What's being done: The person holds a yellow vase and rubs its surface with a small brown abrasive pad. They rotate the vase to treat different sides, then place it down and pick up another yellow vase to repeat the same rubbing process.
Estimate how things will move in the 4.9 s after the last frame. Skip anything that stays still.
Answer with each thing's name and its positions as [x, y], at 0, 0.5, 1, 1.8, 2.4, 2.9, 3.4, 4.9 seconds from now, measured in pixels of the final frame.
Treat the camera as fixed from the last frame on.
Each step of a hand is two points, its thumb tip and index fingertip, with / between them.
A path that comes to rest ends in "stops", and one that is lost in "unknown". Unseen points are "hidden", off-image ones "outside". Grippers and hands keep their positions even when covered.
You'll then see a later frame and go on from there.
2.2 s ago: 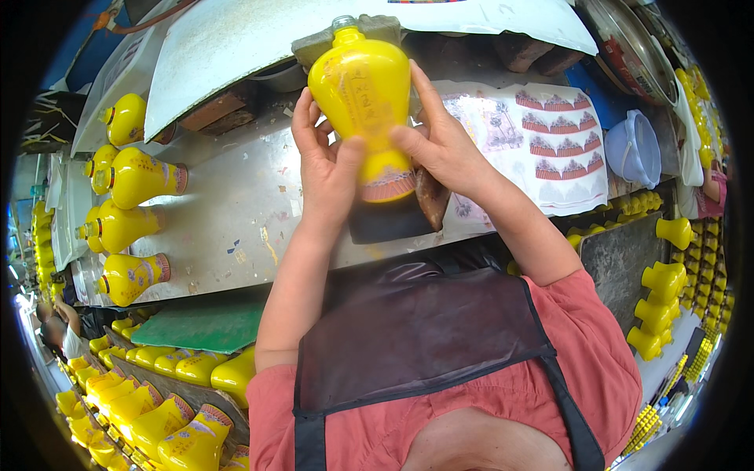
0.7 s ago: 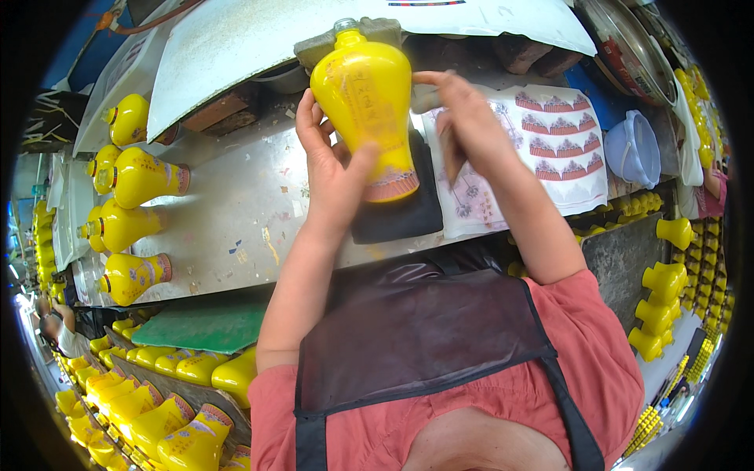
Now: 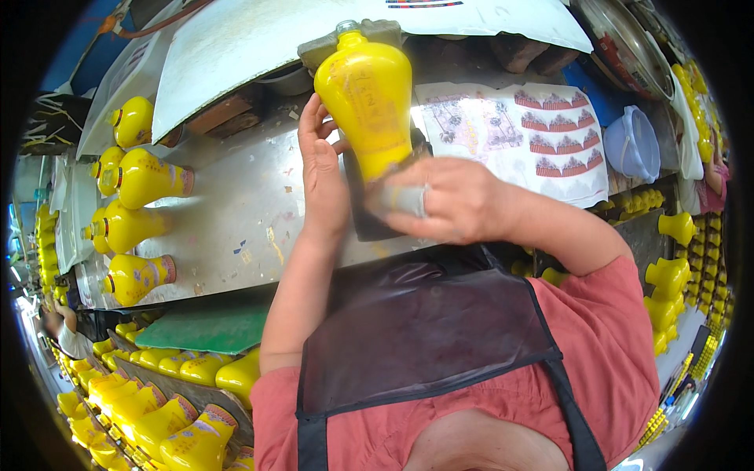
small brown pad: [383, 192] [413, 110] [381, 42] [437, 140] [448, 142] [453, 140] [456, 143] [384, 156]
left hand: [317, 136]/[316, 94] [361, 146]/[318, 98] [369, 106]/[305, 58] [325, 52]/[341, 47] [325, 60]/[344, 55] [345, 75]/[346, 63] [343, 65]/[348, 62] [296, 86]/[330, 55]
right hand: [410, 206]/[393, 213] [412, 110]/[414, 79] [398, 47]/[390, 18] [376, 94]/[357, 58] [384, 99]/[351, 56] [381, 99]/[366, 45] [384, 101]/[373, 45] [400, 169]/[388, 172]

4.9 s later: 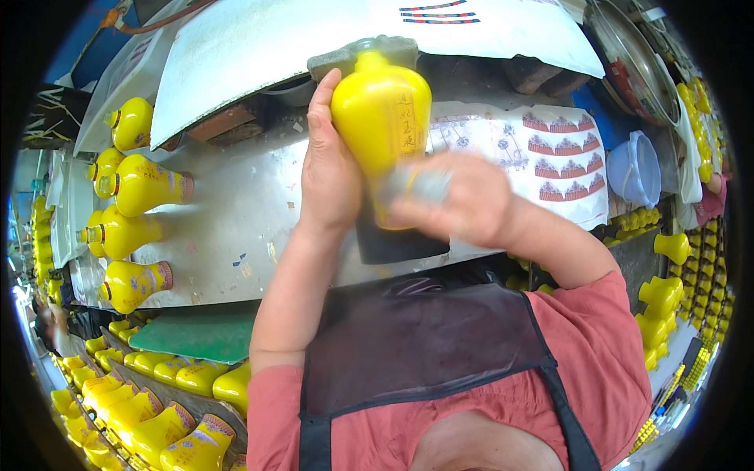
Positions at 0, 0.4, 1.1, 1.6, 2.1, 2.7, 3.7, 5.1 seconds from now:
small brown pad: [395, 186] [376, 226] [408, 183] [381, 78] [396, 68] [435, 52] [431, 145] [377, 50]
left hand: [305, 105]/[341, 70] [313, 100]/[340, 72] [346, 109]/[333, 80] [385, 111]/[343, 70] [349, 86]/[350, 66] [365, 75]/[360, 67] [342, 93]/[347, 71] [372, 89]/[354, 71]
right hand: [410, 200]/[399, 204] [394, 238]/[390, 234] [413, 184]/[410, 174] [384, 77]/[364, 49] [398, 56]/[388, 35] [428, 55]/[426, 30] [441, 149]/[440, 133] [378, 37]/[369, 19]

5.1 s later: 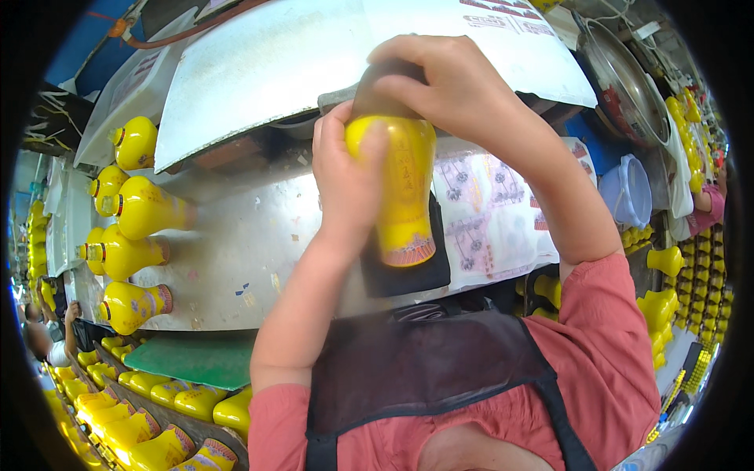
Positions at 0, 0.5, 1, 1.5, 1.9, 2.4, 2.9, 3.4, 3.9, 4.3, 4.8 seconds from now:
yellow vase: [398, 177] [389, 173] [384, 170] [382, 169] [384, 164] [387, 164] [378, 163] [382, 160] [382, 160] [378, 167] [383, 176]
small brown pad: [386, 91] [414, 220] [401, 212] [406, 213] [502, 201] [511, 243] [518, 287] [521, 330] [492, 258] [458, 208] [453, 201]
purple flower decal: [474, 245] [474, 245] [474, 245] [474, 245] [474, 245] [474, 245] [484, 262] [472, 270] [426, 222] [392, 162] [393, 174]
left hand: [380, 128]/[361, 109] [351, 140]/[351, 125] [300, 151]/[331, 125] [306, 141]/[353, 127] [321, 154]/[316, 129] [402, 174]/[340, 127] [367, 162]/[329, 132] [456, 282]/[465, 274] [398, 212]/[393, 200] [403, 182]/[324, 132] [399, 197]/[328, 135]
right hand: [388, 78]/[379, 59] [429, 241]/[431, 242] [413, 226]/[405, 232] [409, 240]/[409, 239] [509, 170]/[499, 171] [478, 286]/[480, 259] [504, 280]/[498, 268] [497, 279]/[456, 257] [441, 198]/[439, 191] [409, 150]/[413, 140] [397, 150]/[376, 121]

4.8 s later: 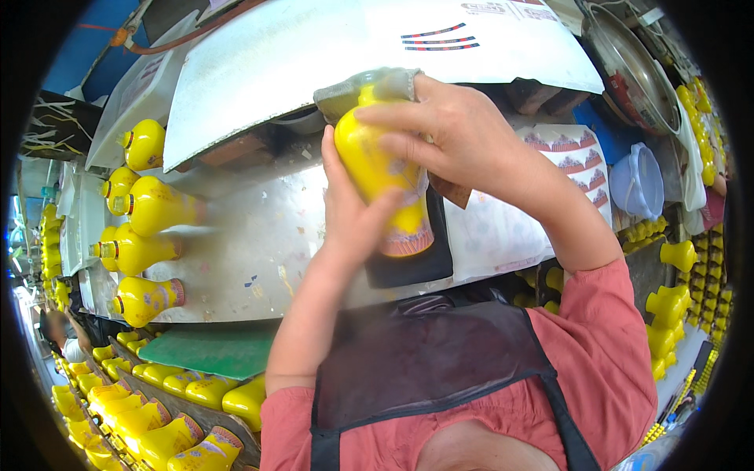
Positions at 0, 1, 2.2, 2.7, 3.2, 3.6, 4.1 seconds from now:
small brown pad: [451, 191] [457, 232] [452, 232] [451, 232] [460, 228] [464, 199] [442, 162]
left hand: [399, 188]/[328, 129] [387, 195]/[325, 133] [391, 189]/[356, 123] [391, 193]/[355, 121] [389, 192]/[324, 114] [407, 194]/[331, 120] [409, 196]/[335, 120]
right hand: [393, 141]/[371, 113] [410, 189]/[419, 107] [406, 189]/[424, 105] [407, 187]/[423, 106] [417, 178]/[429, 105] [415, 129]/[407, 94] [373, 111]/[403, 99]

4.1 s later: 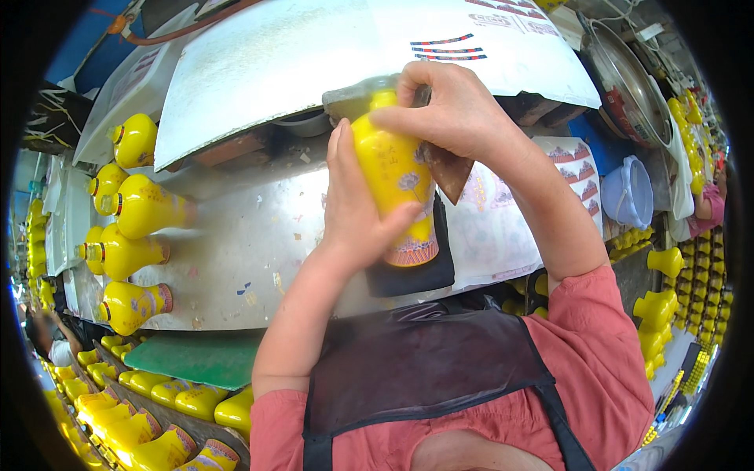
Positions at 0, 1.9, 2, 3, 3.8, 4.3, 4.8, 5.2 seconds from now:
small brown pad: [449, 172] [470, 244] [469, 244] [470, 243] [468, 241] [461, 239] stops
left hand: [412, 205]/[340, 124] [380, 217]/[339, 148] [382, 216]/[339, 147] [380, 212]/[343, 146] [389, 211]/[376, 214] [384, 214]/[366, 192] [395, 209]/[383, 214] [385, 210]/[364, 204]
right hand: [383, 117]/[412, 107] [427, 196]/[425, 142] [426, 196]/[425, 143] [429, 193]/[425, 143] [428, 189]/[426, 139] stops

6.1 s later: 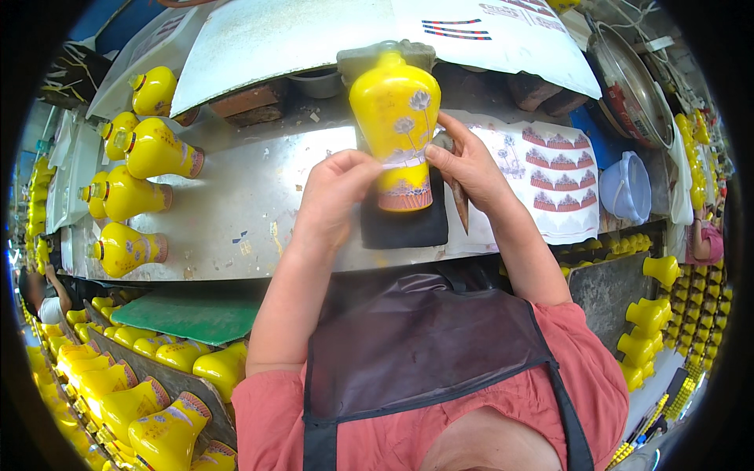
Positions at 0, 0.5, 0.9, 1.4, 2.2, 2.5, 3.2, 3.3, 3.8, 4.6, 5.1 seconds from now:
small brown pad: [461, 204] [459, 210] [454, 169] [469, 165] [448, 210] [446, 211] [465, 169] [476, 128] [402, 191] [434, 202] [430, 204]
purple flower decal: [403, 126] [404, 127] [405, 128] [410, 126] [385, 126] stops
left hand: [378, 165]/[375, 168] [371, 151]/[353, 122] [390, 137]/[340, 89] [398, 129]/[340, 80] [397, 150]/[330, 91] [398, 153]/[328, 92] [402, 153]/[331, 92] [403, 154]/[332, 93] [379, 115]/[340, 78] [388, 132]/[348, 81] [394, 135]/[347, 81]
right hand: [424, 149]/[428, 114] [424, 150]/[440, 95] [420, 112]/[407, 72] [425, 95]/[421, 60] [414, 140]/[436, 86] [413, 143]/[436, 87] [466, 95]/[450, 97] [479, 82]/[459, 94] [419, 193]/[408, 191] [426, 148]/[435, 119] [408, 150]/[426, 108]

